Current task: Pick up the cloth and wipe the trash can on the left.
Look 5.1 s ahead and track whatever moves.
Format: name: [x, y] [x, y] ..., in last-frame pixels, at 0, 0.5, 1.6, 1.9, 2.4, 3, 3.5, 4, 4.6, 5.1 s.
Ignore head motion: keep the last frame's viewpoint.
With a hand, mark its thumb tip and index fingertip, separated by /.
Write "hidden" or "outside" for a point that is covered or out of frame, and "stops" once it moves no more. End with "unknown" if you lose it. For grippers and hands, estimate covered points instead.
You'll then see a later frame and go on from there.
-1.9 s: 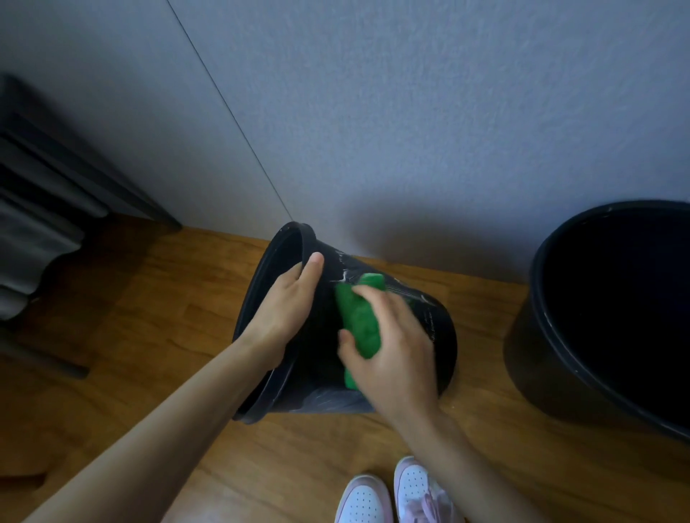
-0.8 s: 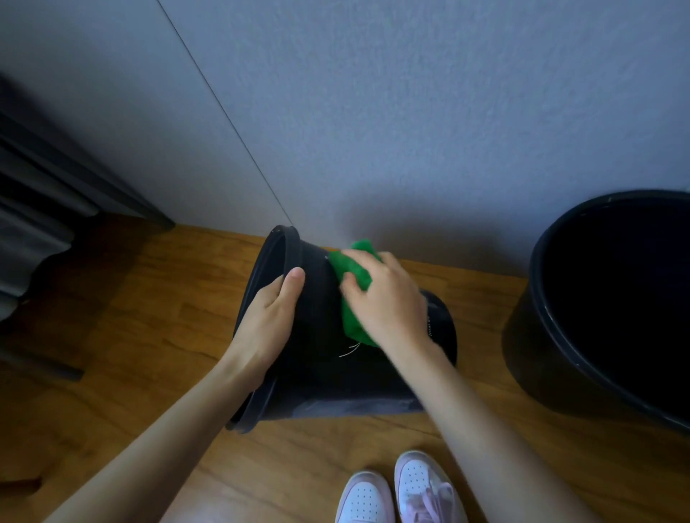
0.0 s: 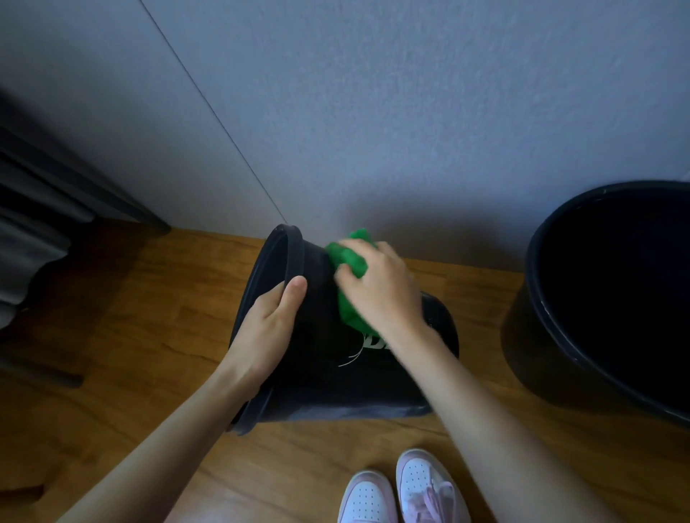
small black trash can with deer print: [336, 336] [336, 338] [338, 342] [340, 341] [332, 350] [339, 338] [337, 342] stops
green cloth: [351, 278] [388, 290] [332, 269] [431, 312] [446, 320] [394, 292] [367, 291] [400, 299] [439, 312] [354, 294]
left hand: [298, 270]/[316, 299] [297, 278]/[321, 304] [300, 290]/[311, 318] [293, 295]/[318, 317] [302, 259]/[319, 272] [322, 267]/[345, 275] [300, 267]/[322, 280] [300, 276]/[327, 280] [288, 276]/[313, 278] [285, 276]/[304, 277]
right hand: [341, 260]/[339, 232] [374, 267]/[374, 247] [316, 271]/[316, 241] [419, 296]/[417, 283] [433, 313]/[431, 293] [382, 308]/[378, 266] [358, 282]/[351, 253] [385, 291]/[390, 260] [435, 294]/[427, 281] [332, 314]/[329, 275]

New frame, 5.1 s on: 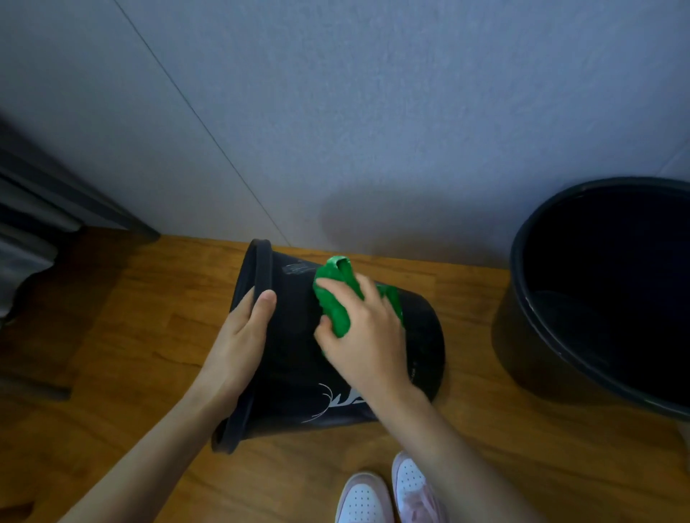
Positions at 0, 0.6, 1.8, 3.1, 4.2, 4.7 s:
green cloth: [343, 295] [391, 296] [431, 312] [417, 309] [387, 317] [446, 328]
left hand: [273, 280]/[293, 280] [279, 282]/[304, 284] [282, 271]/[301, 275] [259, 284]/[295, 299] [268, 276]/[305, 293] [270, 268]/[305, 286]
right hand: [322, 316]/[318, 277] [372, 313]/[369, 278] [422, 309]/[417, 283] [410, 289]/[409, 275] [370, 318]/[368, 289] [438, 329]/[440, 301]

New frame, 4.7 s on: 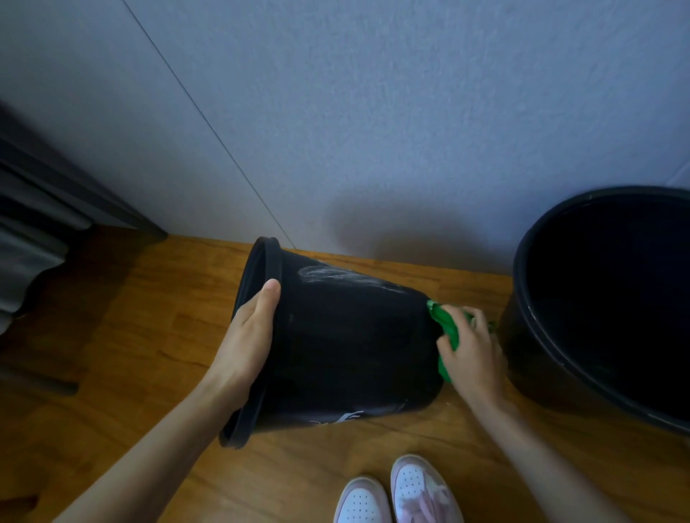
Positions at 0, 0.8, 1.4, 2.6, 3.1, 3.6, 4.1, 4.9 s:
small black trash can with deer print: [329, 343] [328, 347] [328, 346] [327, 351] [331, 345] [340, 339] [332, 339] [281, 312]
green cloth: [447, 334] [369, 305] [332, 324] [355, 308] [363, 307] [441, 328] [456, 349] [467, 298]
left hand: [272, 271]/[306, 290] [267, 292]/[303, 310] [269, 293]/[298, 321] [266, 300]/[295, 320] [276, 291]/[299, 317] [288, 280]/[318, 297] [291, 296]/[296, 283] [312, 366]/[328, 335]
right hand: [440, 335]/[442, 306] [358, 284]/[352, 268] [284, 343]/[285, 310] [333, 269]/[330, 264] [340, 274]/[338, 262] [434, 317]/[430, 296] [461, 324]/[457, 303] [482, 260]/[462, 248]

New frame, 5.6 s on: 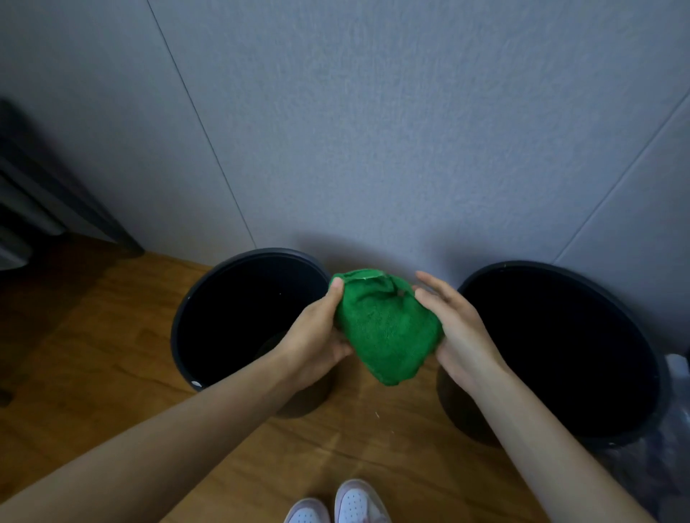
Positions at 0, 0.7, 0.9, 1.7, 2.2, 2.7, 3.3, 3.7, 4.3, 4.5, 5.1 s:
small black trash can with deer print: [259, 329] [259, 329] [259, 329] [314, 343] [315, 356] [310, 350] [314, 353] [315, 351] [323, 352] stops
green cloth: [385, 324] [384, 333] [386, 346] [398, 331] [296, 372] [355, 328] [381, 327] [354, 324] [402, 333] [363, 321] [401, 337]
left hand: [344, 279]/[379, 286] [368, 348]/[368, 286] [358, 357]/[338, 289] [299, 310]/[303, 305] [278, 293]/[299, 320] [280, 291]/[299, 312] [277, 289]/[295, 306] [282, 295]/[296, 319] [291, 304]/[294, 330] [297, 306]/[297, 336] [298, 321]/[315, 326]
right hand: [415, 291]/[410, 272] [385, 358]/[386, 299] [388, 355]/[397, 329] [387, 347]/[397, 301] [277, 404]/[281, 335] [342, 347]/[348, 301] [369, 337]/[379, 307] [341, 338]/[349, 300] [395, 337]/[404, 317] [351, 327]/[360, 298] [394, 341]/[395, 320]

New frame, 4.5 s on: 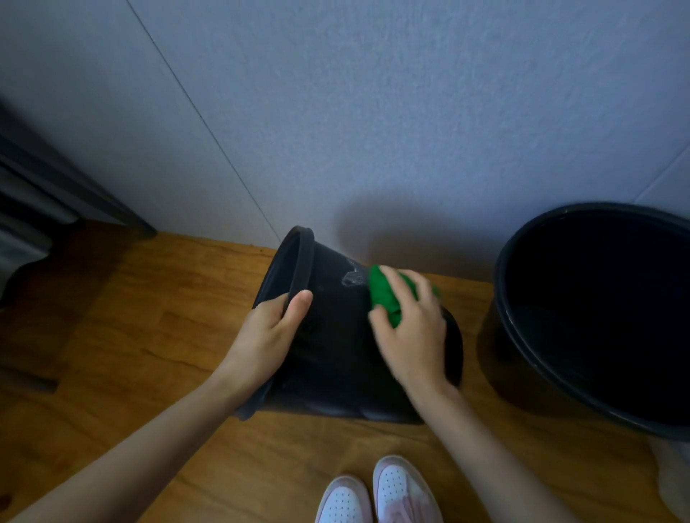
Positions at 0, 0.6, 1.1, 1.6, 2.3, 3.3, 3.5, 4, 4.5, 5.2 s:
small black trash can with deer print: [347, 332] [346, 337] [333, 343] [327, 350] [339, 349] [342, 351] [339, 349] [337, 349] [338, 347] [344, 348]
green cloth: [389, 294] [435, 307] [398, 315] [351, 296] [331, 284] [329, 283] [362, 283] [364, 291] [424, 298] [383, 282]
left hand: [307, 285]/[312, 320] [308, 305]/[330, 308] [314, 266]/[331, 275] [278, 274]/[301, 288] [296, 286]/[315, 300] [306, 300]/[325, 308] [295, 304]/[315, 303] [294, 299]/[316, 301] [293, 307]/[316, 304] [310, 310]/[325, 311]
right hand: [375, 303]/[384, 267] [427, 312]/[427, 288] [390, 325]/[389, 294] [345, 304]/[345, 272] [308, 291]/[317, 247] [312, 292]/[322, 247] [354, 291]/[362, 258] [354, 296]/[366, 262] [419, 300]/[426, 284] [375, 290]/[384, 262]

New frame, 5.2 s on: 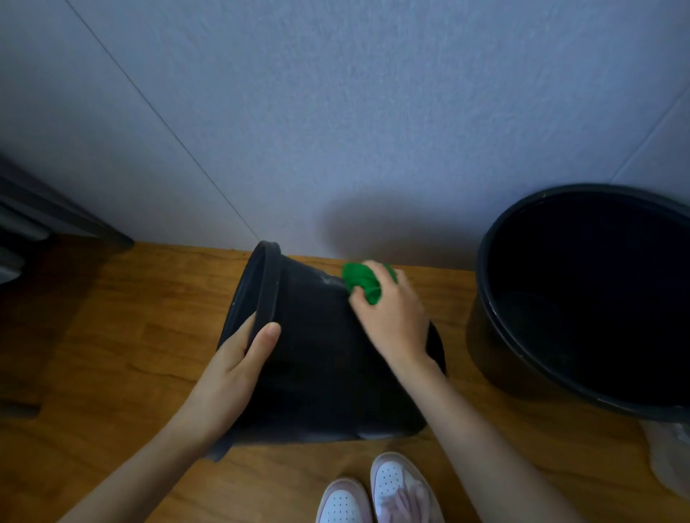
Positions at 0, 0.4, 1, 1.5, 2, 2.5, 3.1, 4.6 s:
small black trash can with deer print: [326, 354] [316, 368] [327, 351] [332, 351] [322, 351] [318, 350] [323, 350] [325, 355]
green cloth: [364, 280] [411, 308] [399, 308] [328, 308] [430, 301] [325, 290] [340, 292] [426, 310]
left hand: [284, 318]/[302, 317] [267, 300]/[289, 311] [285, 297]/[297, 293] [275, 284]/[297, 299] [262, 295]/[288, 302] [274, 300]/[294, 315] [289, 310]/[307, 327] [284, 339]/[304, 341]
right hand: [356, 289]/[364, 259] [406, 314]/[410, 289] [386, 324]/[397, 296] [318, 322]/[315, 292] [420, 304]/[426, 286] [316, 298]/[317, 266] [330, 295]/[334, 264] [422, 304]/[421, 294]

